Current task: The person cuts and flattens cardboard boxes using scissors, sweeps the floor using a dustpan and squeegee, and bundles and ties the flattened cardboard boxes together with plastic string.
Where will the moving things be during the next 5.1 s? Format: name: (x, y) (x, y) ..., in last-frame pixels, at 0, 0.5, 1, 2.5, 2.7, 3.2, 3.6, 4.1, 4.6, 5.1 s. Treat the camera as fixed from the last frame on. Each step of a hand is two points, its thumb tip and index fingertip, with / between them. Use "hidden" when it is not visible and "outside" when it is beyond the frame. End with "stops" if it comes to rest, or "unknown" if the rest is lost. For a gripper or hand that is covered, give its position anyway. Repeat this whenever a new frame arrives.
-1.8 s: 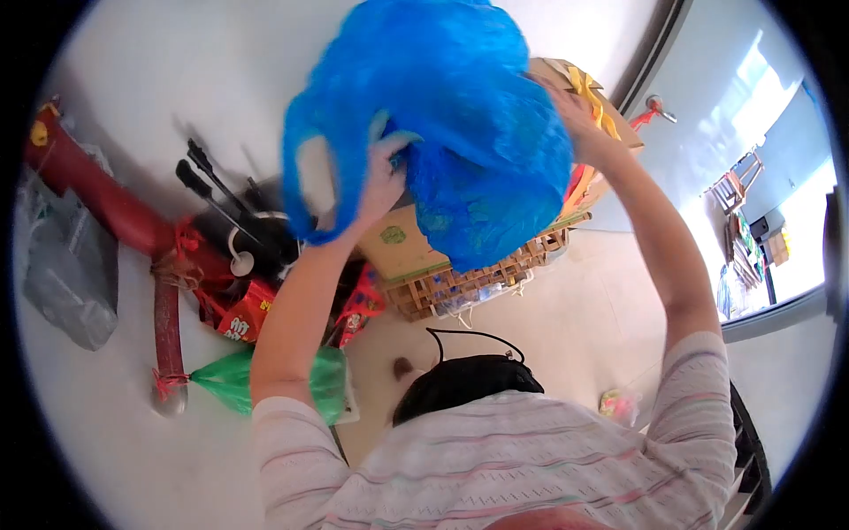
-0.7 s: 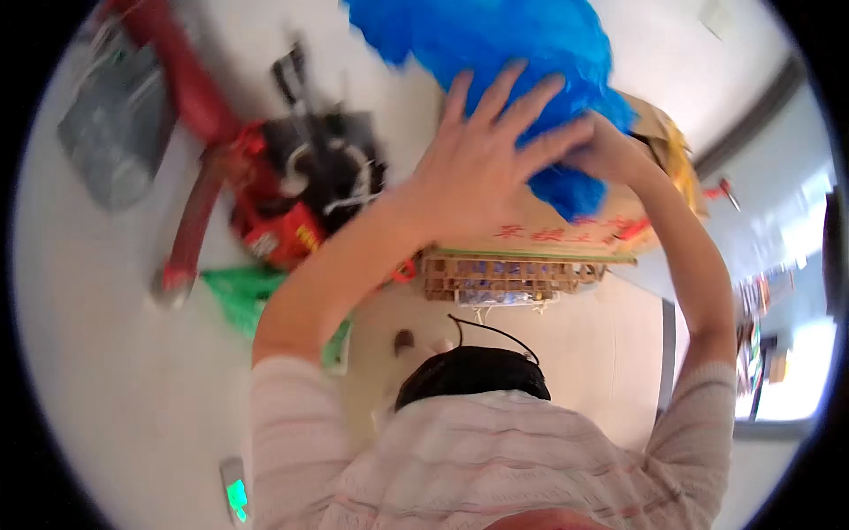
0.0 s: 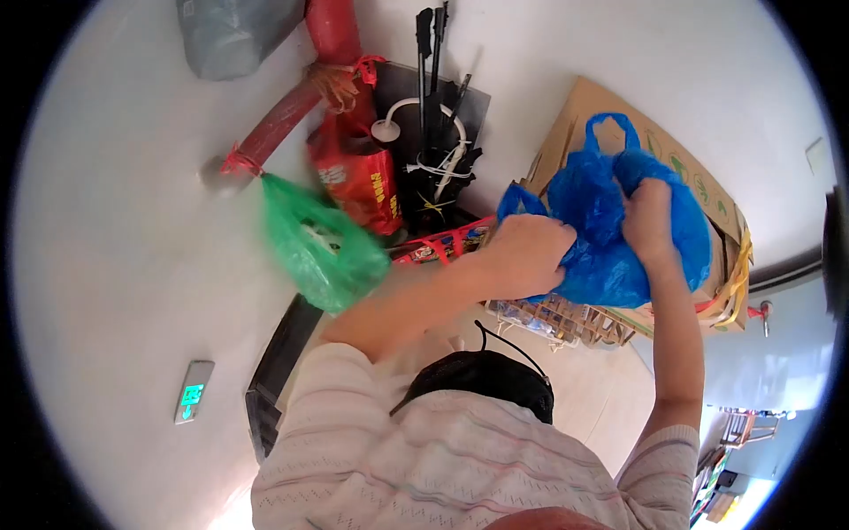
blue plastic bag: (613, 225) (488, 333) (420, 188) (409, 159) (384, 139) (396, 26) (384, 45) stops
left hand: (554, 277)/(569, 250) (495, 315)/(509, 285) (398, 181)/(405, 174) (406, 184)/(395, 146) (376, 163)/(365, 132) (380, 26)/(391, 11) (391, 39)/(392, 40) (386, 42)/(391, 41) (385, 41)/(385, 36) (393, 224)/(398, 216)
right hand: (604, 190)/(617, 186) (494, 302)/(483, 290) (490, 223)/(492, 201) (411, 166)/(409, 174) (388, 155)/(389, 149) (438, 183)/(436, 179) (464, 206)/(460, 204) (476, 227)/(471, 227) (500, 260)/(494, 259) (543, 361)/(537, 354)

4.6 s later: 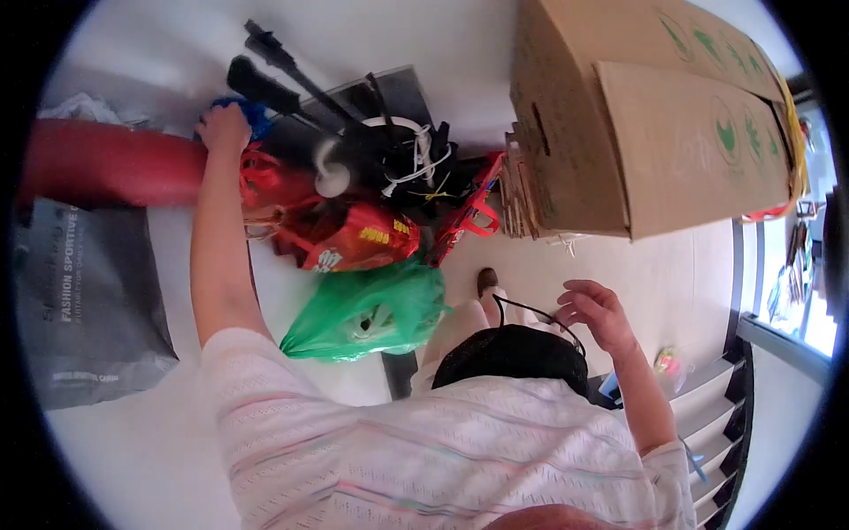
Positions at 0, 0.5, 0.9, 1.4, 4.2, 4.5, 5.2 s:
grey metal door: (808, 212) (808, 212) (808, 212) (808, 212) hidden hidden (788, 138)
left hand: (236, 121)/(232, 113) (430, 295)/(428, 282) (656, 311)/(660, 298) (771, 263)/(772, 257) unknown
right hand: (577, 295)/(566, 286) (655, 345)/(645, 333) (711, 376)/(704, 366) (718, 376)/(713, 372) unknown

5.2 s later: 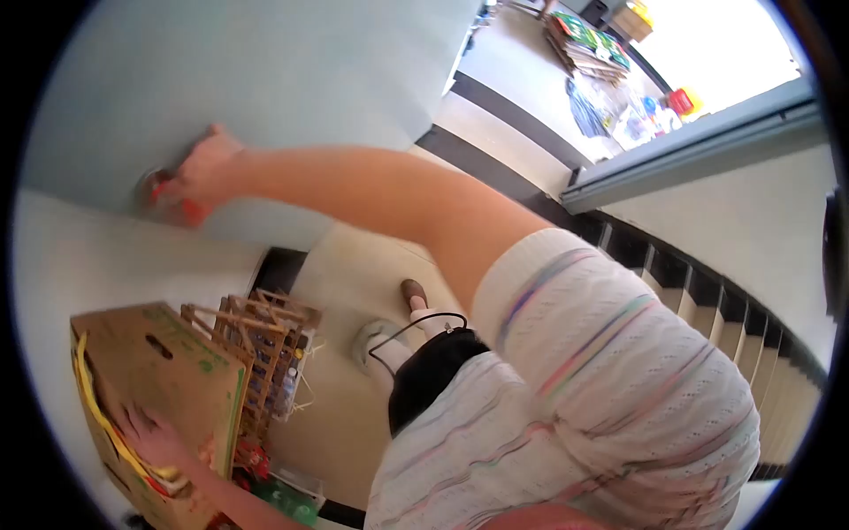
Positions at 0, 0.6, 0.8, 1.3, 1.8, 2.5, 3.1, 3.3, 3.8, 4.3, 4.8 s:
grey metal door: (252, 106) (268, 305) (325, 351) (649, 123) (648, 118) outside stops
left hand: (139, 410)/(126, 401) (151, 423)/(134, 416) (154, 425)/(136, 418) (152, 422)/(132, 415) (149, 413)/(130, 407) (219, 75)/(175, 66) outside outside outside outside (222, 3)/(202, 6)
right hand: (183, 200)/(188, 201) (332, 259)/(335, 253) (420, 293)/(428, 288) (594, 256)/(587, 247) (633, 279)/(631, 273) (566, 314)/(566, 310) outside outside outside outside outside

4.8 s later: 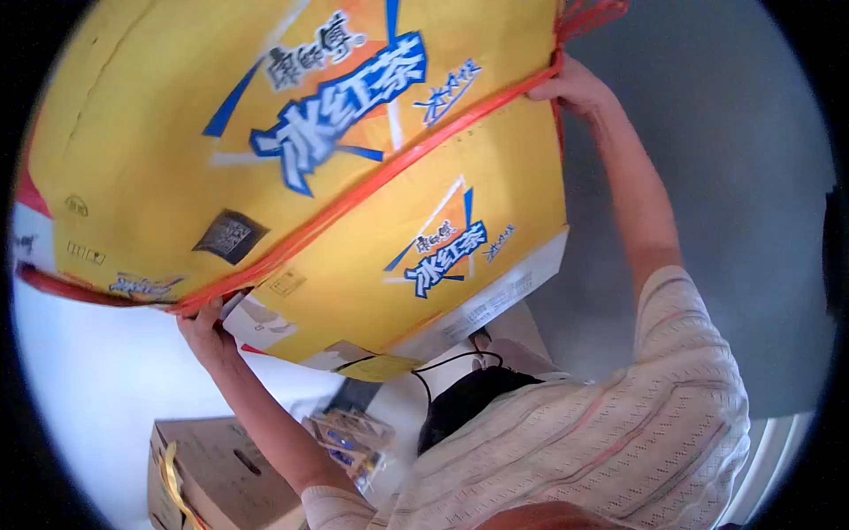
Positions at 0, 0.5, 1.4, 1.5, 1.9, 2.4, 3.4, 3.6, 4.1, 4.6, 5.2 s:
yellow and red flattened cardboard bundle: (338, 185) (342, 151) (535, 295) (548, 300) (538, 282) (477, 241) (469, 230) (491, 226) (528, 241) (526, 247) (550, 259)
brown cardboard bundle with red and white side: (425, 345) (425, 345) (425, 345) (425, 345) (425, 345) (328, 239) (439, 231) (459, 226) (459, 219) (446, 226) (401, 290)
left hand: (215, 300)/(197, 279) (244, 295)/(231, 272) (365, 347)/(362, 345) (354, 316)/(351, 315) (341, 243)/(340, 239) (309, 241)/(309, 245) (328, 276)/(338, 277) (335, 266)/(343, 269) (333, 224)/(333, 230) (337, 209)/(338, 214) (341, 245)/(338, 254)
right hand: (525, 95)/(502, 60) (508, 77)/(488, 56) (623, 298)/(616, 286) (635, 298)/(628, 287) (625, 261)/(616, 253) (561, 198)/(559, 200) (530, 202)/(531, 201) (553, 204)/(552, 204) (594, 220)/(588, 204) (584, 230)/(584, 220) (609, 241)/(606, 231)

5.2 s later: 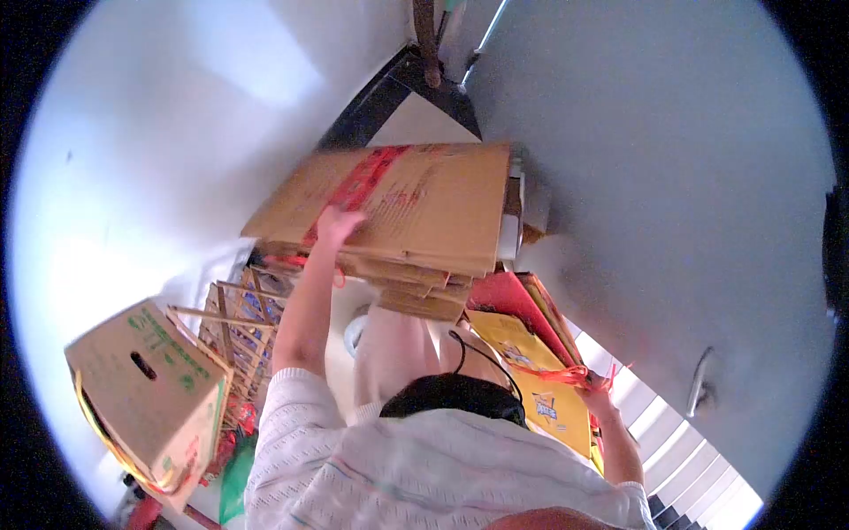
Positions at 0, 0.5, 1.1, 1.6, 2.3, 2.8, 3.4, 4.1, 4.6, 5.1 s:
yellow and red flattened cardboard bundle: (537, 364) (549, 374) (580, 393) (604, 366) (549, 392) (529, 410) (552, 373) (595, 316) (647, 252) (686, 222)
brown cardboard bundle with red and white side: (391, 219) (399, 349) (435, 408) (453, 458) (411, 489) outside outside (500, 459) (625, 355) (667, 238)
grey metal door: (670, 212) (670, 212) (670, 212) (670, 212) (670, 212) (681, 238) (456, 114) (262, 70) stops
left hand: (360, 214)/(351, 212) (383, 325)/(383, 319) (395, 380)/(387, 364) (406, 429)/(399, 418) (385, 468)/(382, 469) (387, 500)/(388, 505) (435, 526)/(420, 522) (449, 483)/(450, 480) (504, 401)/(498, 401) (552, 261)/(552, 263)
right hand: (576, 390)/(581, 377) (575, 417)/(582, 403) (618, 401)/(620, 392) (633, 372)/(634, 363) (587, 406)/(586, 402) (586, 382)/(587, 380) (542, 380)/(541, 375) (631, 307)/(627, 293) (671, 272)/(673, 259) (696, 269)/(699, 258)

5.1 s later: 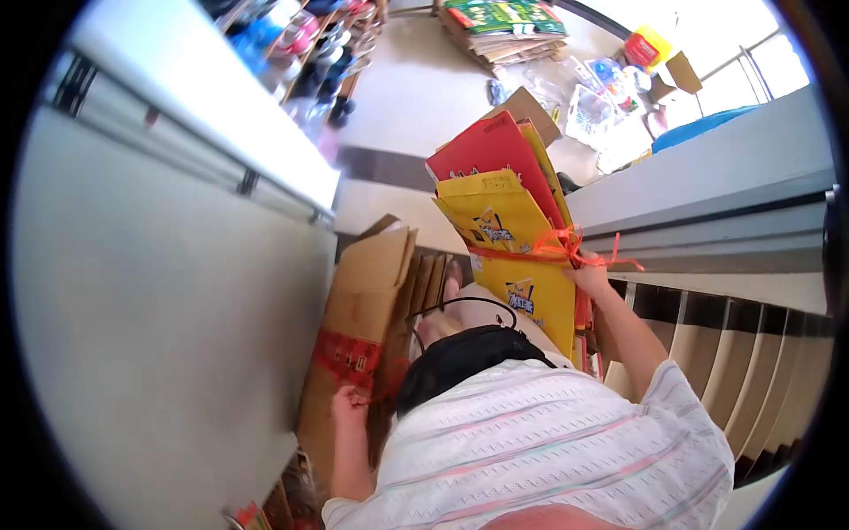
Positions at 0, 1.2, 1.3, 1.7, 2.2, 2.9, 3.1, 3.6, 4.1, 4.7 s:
yellow and red flattened cardboard bundle: (511, 232) (550, 62) (546, 43) (557, 9) outside outside outside outside (499, 19) (504, 14)
brown cardboard bundle with red and white side: (369, 344) (405, 106) (408, 99) (426, 58) (399, 47) hidden hidden hidden (468, 71) (468, 71)
left hand: (351, 385)/(347, 389) (379, 130)/(374, 127) (377, 115)/(371, 112) (395, 54)/(384, 55) (410, 51)/(409, 56) outside outside outside (470, 20)/(463, 25) (504, 19)/(509, 13)
right hand: (564, 270)/(566, 251) (581, 92)/(584, 86) (582, 71)/(584, 65) (596, 28)/(599, 27) outside outside outside outside (536, 32)/(535, 37) (548, 33)/(551, 39)

